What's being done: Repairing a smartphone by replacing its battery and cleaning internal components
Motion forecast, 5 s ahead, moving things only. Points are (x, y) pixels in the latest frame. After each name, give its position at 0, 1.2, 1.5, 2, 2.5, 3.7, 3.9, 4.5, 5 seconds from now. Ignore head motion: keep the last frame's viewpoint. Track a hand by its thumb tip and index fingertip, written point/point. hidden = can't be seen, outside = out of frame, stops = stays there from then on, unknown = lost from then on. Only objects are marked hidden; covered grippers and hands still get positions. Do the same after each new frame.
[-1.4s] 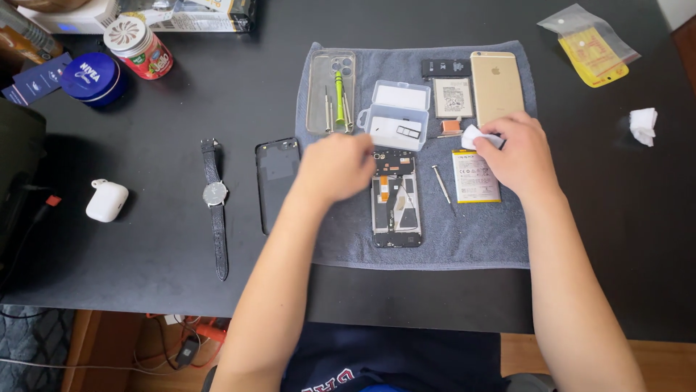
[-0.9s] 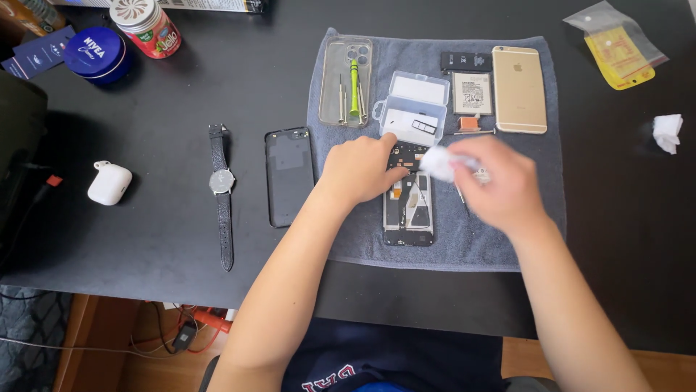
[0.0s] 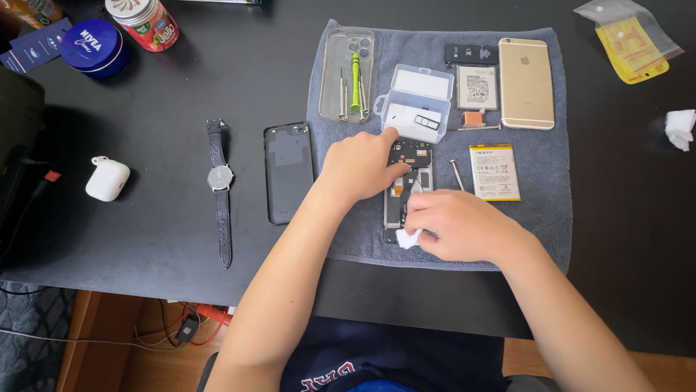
white cleaning wipe: (409, 237) (395, 239) (399, 240) (393, 234) (388, 234) (390, 233) (395, 235) (391, 234) (389, 237)
right hand: (421, 228)/(415, 236) (397, 232)/(398, 237) (400, 231)/(402, 235) (397, 229)/(397, 233) (394, 228)/(394, 232) (396, 228)/(395, 229) (400, 229)/(398, 230) (397, 230)/(395, 231) (397, 232)/(396, 235)

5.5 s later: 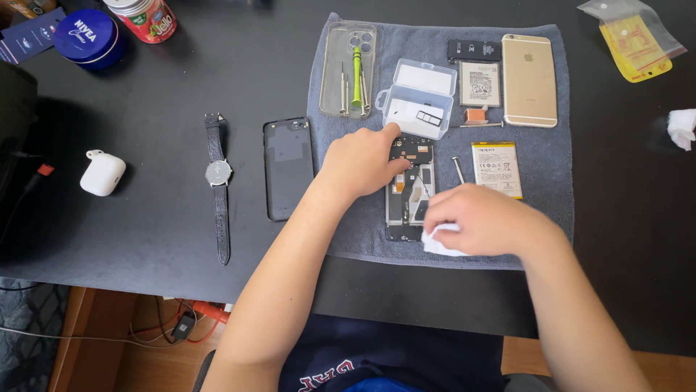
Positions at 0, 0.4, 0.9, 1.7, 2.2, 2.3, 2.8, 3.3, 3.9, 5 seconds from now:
white cleaning wipe: (442, 241) (546, 176) (552, 179) (571, 185) stops
white and yellow OPPO battery: (496, 169) (496, 169) (496, 170) (443, 178) (420, 195) (420, 196) (419, 201) stops
OPPO phone body: (410, 188) (414, 187) (413, 187) (417, 192) (416, 195) (417, 194) (416, 196) (415, 196) (418, 198) (422, 197)
small silver screwdriver: (459, 172) (459, 172) (459, 172) hidden hidden hidden hidden hidden hidden (478, 151)
right hand: (441, 230)/(428, 238) (541, 172)/(535, 152) (498, 187)/(484, 142) (454, 163)/(456, 136) (428, 178)/(424, 160) (428, 178)/(423, 162) (426, 183)/(420, 166) (423, 186)/(415, 172) (425, 180)/(419, 177) (480, 155)/(477, 145)

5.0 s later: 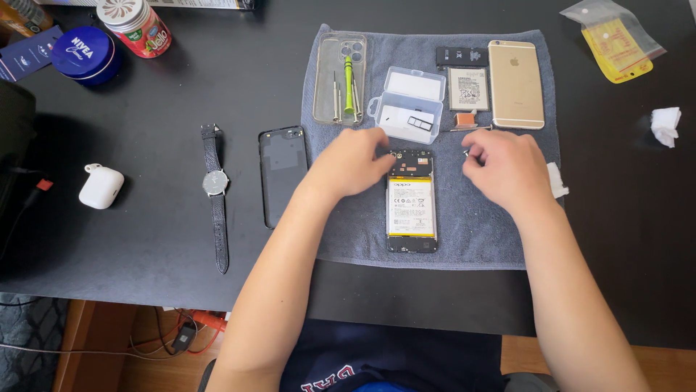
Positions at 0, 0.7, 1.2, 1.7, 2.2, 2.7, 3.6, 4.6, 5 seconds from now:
black phone back cover: (284, 175) (284, 175) (284, 175) (294, 184) (294, 187) (301, 191) (415, 204) (410, 203) (416, 202)
small silver screwdriver: (468, 155) (490, 168) (496, 168) (497, 148) stops
left hand: (389, 160)/(385, 148) (344, 115)/(341, 123) (321, 109)/(323, 121) (307, 135)/(303, 136) (291, 148)/(296, 135) (322, 149)/(326, 130) (390, 173)/(405, 146) (390, 152)/(382, 140) (400, 159)/(397, 159)
right hand: (471, 159)/(468, 149) (489, 154)/(485, 141) (502, 153)/(495, 139) (491, 136)/(490, 135) (482, 137)/(481, 138) (469, 142)/(470, 138) (443, 180)/(435, 145) (437, 175)/(436, 152) (438, 174)/(434, 152)

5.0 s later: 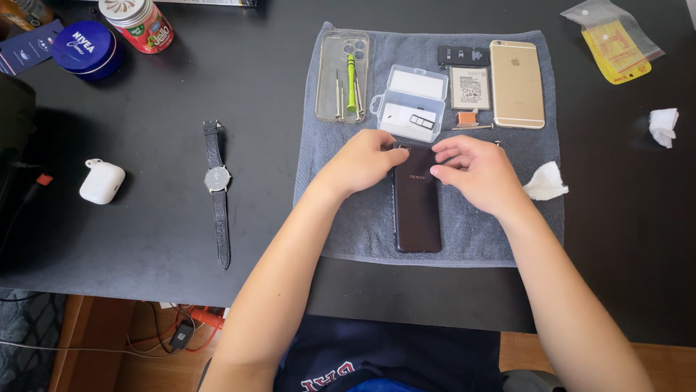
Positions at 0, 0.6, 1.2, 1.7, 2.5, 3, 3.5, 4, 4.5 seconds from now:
OPPO phone body: (416, 198) (429, 190) (449, 159) (429, 169) (420, 171) (451, 152) (445, 154) (444, 152) (492, 149)
black phone back cover: (418, 197) (423, 192) (448, 159) (423, 176) (416, 175) (428, 168) (432, 169) (425, 175) (437, 184)
left hand: (402, 156)/(398, 156) (416, 148)/(416, 149) (420, 200)/(417, 185) (400, 171)/(398, 164) (383, 172)/(382, 166) (428, 167)/(421, 158) (432, 162)/(431, 150) (440, 163)/(437, 146) (440, 173)/(448, 163)
right hand: (438, 171)/(435, 149) (441, 158)/(440, 134) (480, 137)/(497, 116) (437, 174)/(440, 160) (437, 173)/(439, 168) (436, 169)/(435, 158) (448, 165)/(444, 169) (455, 166)/(450, 162) (461, 176)/(451, 170)

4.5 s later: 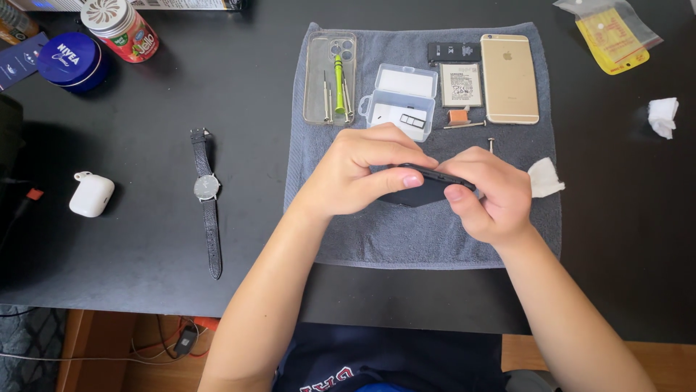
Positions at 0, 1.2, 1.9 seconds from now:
OPPO phone body: (424, 183) (411, 170) (403, 169)
black phone back cover: (422, 189) (411, 172) (403, 173)
left hand: (423, 178)/(433, 167) (392, 180)/(393, 170) (376, 171)/(377, 160)
right hand: (448, 179)/(439, 172) (423, 174)/(423, 166) (424, 168)/(423, 163)

